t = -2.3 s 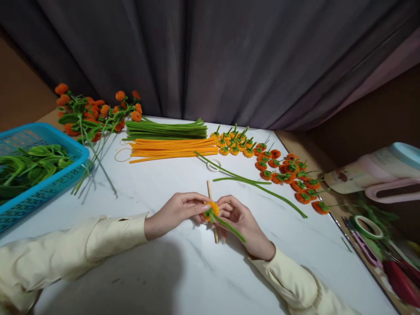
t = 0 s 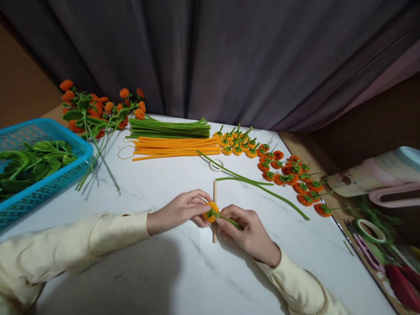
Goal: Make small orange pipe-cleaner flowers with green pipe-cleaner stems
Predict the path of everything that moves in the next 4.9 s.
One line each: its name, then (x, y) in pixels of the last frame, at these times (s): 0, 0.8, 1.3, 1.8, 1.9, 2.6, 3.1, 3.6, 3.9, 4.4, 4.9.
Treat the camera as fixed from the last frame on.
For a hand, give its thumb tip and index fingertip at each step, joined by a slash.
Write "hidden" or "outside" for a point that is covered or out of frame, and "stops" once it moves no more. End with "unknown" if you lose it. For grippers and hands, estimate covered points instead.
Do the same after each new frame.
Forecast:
orange pipe-cleaner flower with green stem: (211, 213) (211, 212) (211, 210) (204, 206) (201, 203) (201, 199) (201, 201) (203, 205) (204, 207) (205, 212) (209, 202)
thin wooden stick: (215, 211) (215, 211) (215, 211) (215, 210) (217, 202) (240, 238) (236, 239) (239, 238) (239, 240) stops
left hand: (215, 206)/(214, 205) (213, 210)/(218, 205) (213, 209)/(215, 205) (203, 217)/(201, 202) (201, 211)/(198, 197) (206, 206)/(204, 196) (205, 208)/(207, 192) (210, 212)/(210, 197) (208, 208)/(206, 199) (209, 199)/(203, 206) (211, 207)/(205, 207)
right hand: (217, 219)/(219, 225) (221, 221)/(218, 223) (219, 227)/(215, 230) (210, 201)/(212, 197) (217, 201)/(213, 195) (217, 211)/(210, 197) (214, 212)/(208, 198) (213, 212)/(206, 201) (216, 217)/(202, 210) (221, 224)/(204, 219) (222, 217)/(207, 198)

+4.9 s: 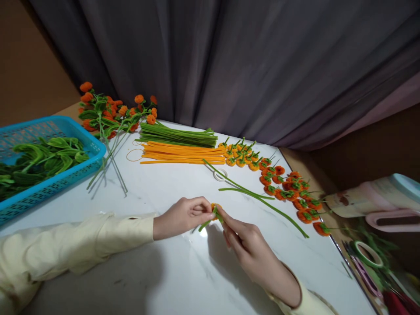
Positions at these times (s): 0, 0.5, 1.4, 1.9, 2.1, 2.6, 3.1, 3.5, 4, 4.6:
orange pipe-cleaner flower with green stem: (214, 212) (214, 207) (210, 202) (209, 206) (210, 209) (209, 231) (215, 219) (217, 222) (215, 227) (214, 225)
thin wooden stick: (243, 255) (243, 247) (243, 228) (242, 207) (237, 206) stops
left hand: (217, 217)/(210, 217) (215, 211)/(209, 216) (210, 199)/(214, 193) (210, 205)/(218, 200) (210, 206)/(218, 205) (209, 223)/(211, 235) (220, 233)/(217, 211) (219, 226)/(220, 228) (216, 219)/(217, 226) (217, 219)/(216, 224)
right hand: (227, 228)/(212, 208) (225, 220)/(214, 201) (231, 214)/(225, 203) (231, 207)/(220, 197) (227, 211)/(219, 202) (220, 227)/(213, 231) (231, 223)/(220, 226) (231, 225)/(221, 225) (227, 231)/(217, 227) (227, 232)/(215, 221)

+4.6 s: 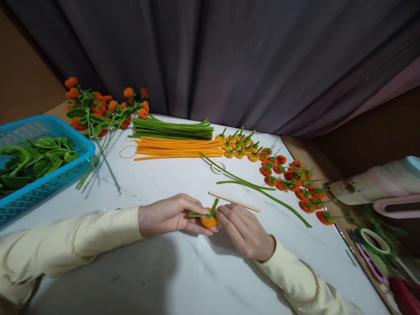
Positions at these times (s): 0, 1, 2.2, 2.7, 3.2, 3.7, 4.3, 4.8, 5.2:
orange pipe-cleaner flower with green stem: (209, 220) (213, 214) (214, 207) (217, 198) (212, 201) (215, 199) (209, 205) (208, 208) (207, 210)
left hand: (212, 213)/(211, 219) (211, 216)/(214, 217) (207, 194)/(205, 194) (208, 194)/(205, 190) (209, 199)/(205, 199) (209, 196)/(210, 198) (210, 203)/(207, 205) (210, 202)/(203, 210) (208, 205)/(203, 214)
right hand: (223, 226)/(211, 216) (220, 224)/(217, 219) (218, 209)/(217, 219) (223, 202)/(220, 209) (215, 207)/(211, 216) (217, 204)/(214, 216) (211, 208)/(209, 219) (211, 209)/(209, 220) (207, 214)/(206, 229)

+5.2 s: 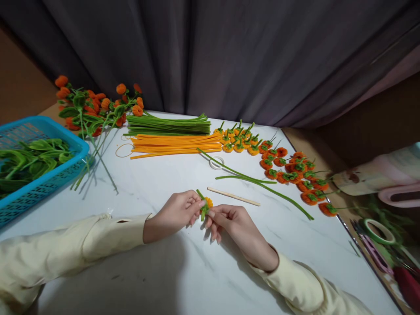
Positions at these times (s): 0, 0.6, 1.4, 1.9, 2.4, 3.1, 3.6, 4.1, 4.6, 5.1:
orange pipe-cleaner flower with green stem: (206, 207) (208, 203) (210, 200) (208, 202) (207, 200) (207, 202) (206, 202) (207, 198) (206, 196) (207, 202)
left hand: (207, 201)/(202, 211) (208, 197)/(205, 204) (207, 201)/(207, 202) (210, 198)/(206, 199) (208, 198)/(207, 200) (209, 199)/(207, 202) (208, 198)/(207, 201) (209, 198)/(205, 198) (206, 193)/(210, 188) (206, 197)/(215, 196)
right hand: (206, 210)/(205, 226) (207, 208)/(208, 222) (211, 208)/(211, 215) (214, 207)/(213, 211) (217, 216)/(208, 206) (220, 214)/(212, 204) (217, 216)/(210, 204) (219, 214)/(210, 203) (217, 213)/(207, 201) (221, 207)/(213, 197)

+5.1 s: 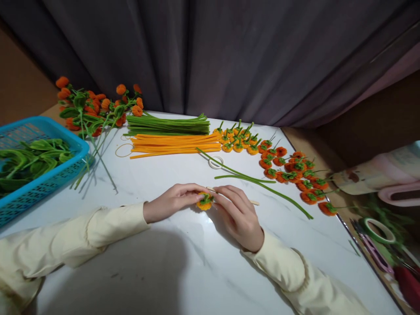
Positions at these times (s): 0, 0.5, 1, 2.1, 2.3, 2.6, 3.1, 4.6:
orange pipe-cleaner flower with green stem: (205, 201) (206, 204) (207, 208) (206, 200) (206, 199) (204, 195) (202, 190) (197, 186)
thin wooden stick: (233, 196) (233, 196) (233, 196) (233, 196) (233, 196) (233, 196) (230, 194) (220, 230)
left hand: (205, 196)/(213, 195) (206, 202)/(211, 196) (208, 206)/(208, 205) (207, 201)/(206, 194) (206, 199)/(206, 194) (203, 198)/(203, 191) (200, 197)/(203, 191) (198, 191)/(201, 189)
right hand: (219, 206)/(211, 196) (217, 207)/(210, 204) (219, 208)/(211, 207) (221, 209)/(212, 207) (220, 211)/(210, 208) (226, 201)/(220, 202) (233, 203)/(221, 197) (200, 198)/(195, 189)

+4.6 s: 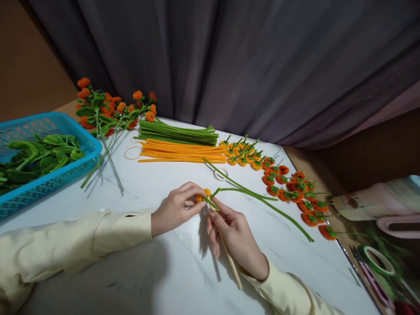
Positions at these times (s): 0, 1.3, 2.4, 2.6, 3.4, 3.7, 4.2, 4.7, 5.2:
orange pipe-cleaner flower with green stem: (204, 197) (207, 199) (210, 201) (211, 202) (211, 201) (212, 204) (210, 206) (210, 205) (203, 195)
thin wooden stick: (225, 246) (227, 245) (232, 246) (233, 246) hidden hidden hidden hidden (233, 218)
left hand: (204, 203)/(207, 200) (208, 204)/(211, 196) (213, 200)/(213, 206) (213, 204)/(214, 210) (209, 208)/(210, 214) (210, 206)/(205, 200) (212, 204)/(210, 217) (212, 212)/(215, 204) (202, 189)/(203, 199)
right hand: (207, 210)/(201, 200) (216, 217)/(205, 214) (218, 217)/(209, 194) (220, 215)/(210, 197) (218, 203)/(217, 210) (216, 206)/(218, 213) (214, 207)/(216, 217) (215, 204)/(216, 210) (219, 202)/(216, 204)

